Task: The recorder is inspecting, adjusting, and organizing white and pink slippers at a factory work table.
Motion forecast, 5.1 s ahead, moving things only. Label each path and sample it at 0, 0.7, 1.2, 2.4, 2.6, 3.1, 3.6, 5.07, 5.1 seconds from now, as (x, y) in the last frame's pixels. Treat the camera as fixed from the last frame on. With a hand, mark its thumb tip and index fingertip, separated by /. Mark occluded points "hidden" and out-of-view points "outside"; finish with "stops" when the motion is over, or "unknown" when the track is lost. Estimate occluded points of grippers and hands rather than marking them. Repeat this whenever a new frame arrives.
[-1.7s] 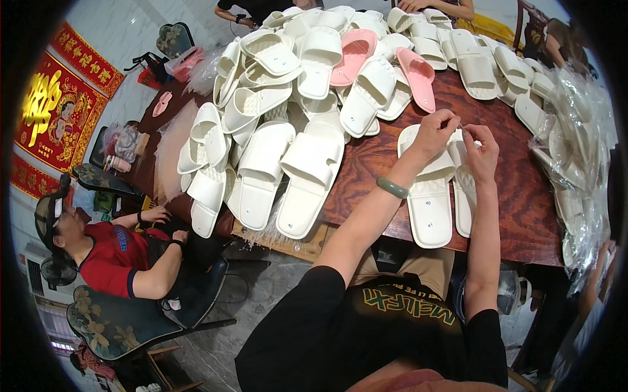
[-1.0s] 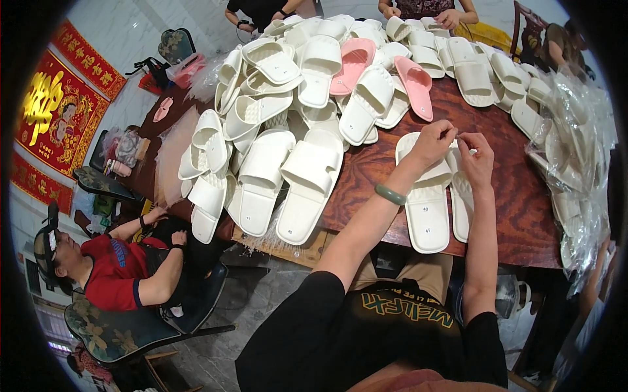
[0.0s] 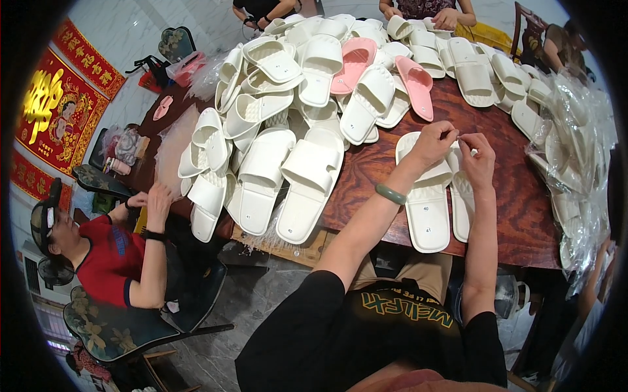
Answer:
white slipper: (427, 196) (427, 196) (427, 196) (412, 161) (408, 151) (426, 168) (466, 163) (489, 161) (489, 161)
white slipper: (460, 195) (460, 195) (460, 195) (457, 184) (442, 186) (448, 213) hidden (514, 195) (514, 195)
white slipper: (262, 180) (262, 180) (262, 180) (262, 180) (262, 180) (262, 180) (262, 180) (271, 172) (279, 173)
white slipper: (310, 184) (310, 184) (310, 184) (310, 184) (310, 184) (310, 184) (310, 184) (326, 211) (333, 210)
left hand: (456, 133)/(454, 135) (454, 133)/(452, 136) (418, 102)/(421, 107) (441, 167)/(436, 167) (431, 159)/(427, 157) (445, 182)/(442, 181) (494, 175)/(490, 165) (290, 197)/(288, 188) (297, 199)/(295, 188)
right hand: (464, 140)/(463, 136) (460, 140)/(459, 136) (481, 132)/(478, 134) (474, 137)/(469, 139) (472, 137)/(467, 141) (482, 137)/(476, 138) (495, 136)/(498, 131) (463, 159)/(457, 147) (467, 158)/(461, 147)

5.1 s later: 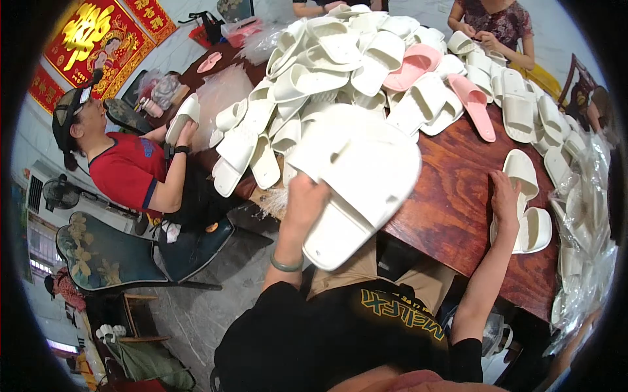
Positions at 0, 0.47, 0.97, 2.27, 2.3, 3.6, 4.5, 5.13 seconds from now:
white slipper: (319, 145) (421, 185) (438, 182) (420, 211) stops
white slipper: (363, 194) (453, 225) (460, 221) (468, 218) (468, 218) (472, 219) (472, 226) (469, 230)
left hand: (331, 174)/(331, 164) (460, 195)/(448, 195) (439, 188)/(446, 186) (445, 144)/(439, 148) (444, 142)/(438, 147) (463, 169)/(465, 168) (477, 176)/(477, 175) (475, 176)/(473, 176)
right hand: (495, 186)/(492, 174) (510, 176)/(509, 173) (496, 174)/(494, 167) (447, 218)/(450, 225) (446, 214)/(449, 222) (443, 212)/(446, 212) (436, 264)/(442, 249) (420, 276)/(425, 258)

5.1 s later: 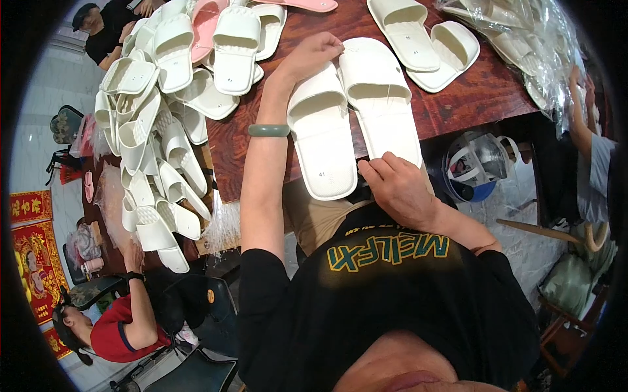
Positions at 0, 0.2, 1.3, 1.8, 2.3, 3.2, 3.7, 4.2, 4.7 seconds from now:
thin plastic loop fastener: (339, 55) (340, 55) (338, 49) (329, 43) (320, 35) (321, 37) (322, 38) (328, 43) (328, 43)
left hand: (342, 50)/(341, 51) (343, 50)/(343, 51) (343, 43)/(345, 46) (323, 34)/(327, 33) (310, 38)/(312, 35) (311, 40)/(312, 36) (315, 42)/(318, 40) (323, 45)/(325, 46) (324, 45)/(326, 47)
right hand: (377, 183)/(365, 165) (376, 186)/(364, 168) (387, 106)/(376, 93) (380, 78)/(375, 67) (333, 39)/(331, 36) (334, 38)/(331, 33) (334, 40)/(334, 37) stops

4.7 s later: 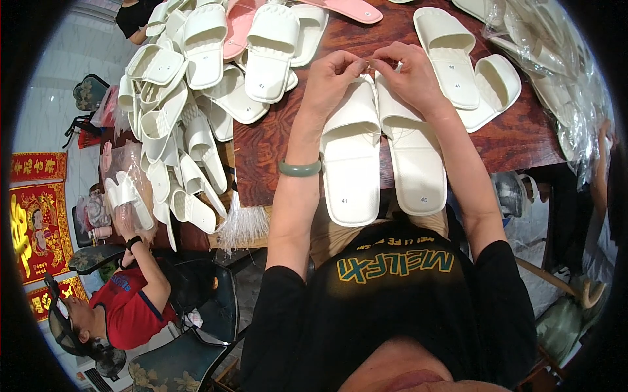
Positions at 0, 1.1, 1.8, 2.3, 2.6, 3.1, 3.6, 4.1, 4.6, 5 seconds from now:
white slipper: (351, 150) (351, 150) (351, 150) (351, 150) (351, 150) (351, 150) (351, 150) (351, 150) (344, 137) (331, 149)
white slipper: (413, 143) (413, 143) (413, 143) (413, 143) (413, 143) (413, 143) (413, 143) (413, 143) (410, 134) (393, 145)
left hand: (363, 63)/(365, 66) (365, 66)/(368, 69) (367, 67)/(369, 67) (365, 68)/(369, 68) (367, 69)/(369, 68) (360, 57)/(363, 61) (213, 67)/(221, 59) (351, 298)/(345, 257) (393, 119)/(372, 129) (367, 123)/(353, 138)
right hand: (375, 64)/(375, 60) (377, 66)/(375, 66) (377, 66)/(376, 66) (378, 67)/(377, 67) (377, 68)/(377, 68) (379, 62)/(379, 64) (402, 49)/(400, 50) (405, 48)/(404, 48) (393, 49)/(393, 49) (396, 51)/(396, 51)

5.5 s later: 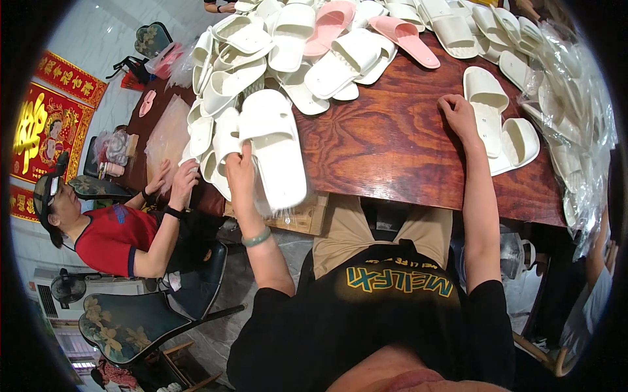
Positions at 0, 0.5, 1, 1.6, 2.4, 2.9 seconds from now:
white slipper: (230, 145) (231, 163) (231, 163) hidden hidden hidden
white slipper: (274, 149) (286, 156) (286, 156) hidden hidden hidden
white slipper: (343, 63) (343, 63) (344, 59) (346, 20) (342, 41) (329, 23)
white slipper: (291, 37) (291, 37) (289, 40) (294, 7) hidden hidden
left hand: (249, 145)/(246, 163) (277, 96)/(274, 93) (334, 44)/(315, 41) (319, 30)/(323, 27) (317, 35)/(322, 43) (328, 59)/(331, 50)
right hand: (442, 100)/(443, 99) (438, 102)/(440, 101) (435, 103)/(437, 102) (437, 106)/(437, 107) (435, 114)/(438, 112) (423, 104)/(426, 99)

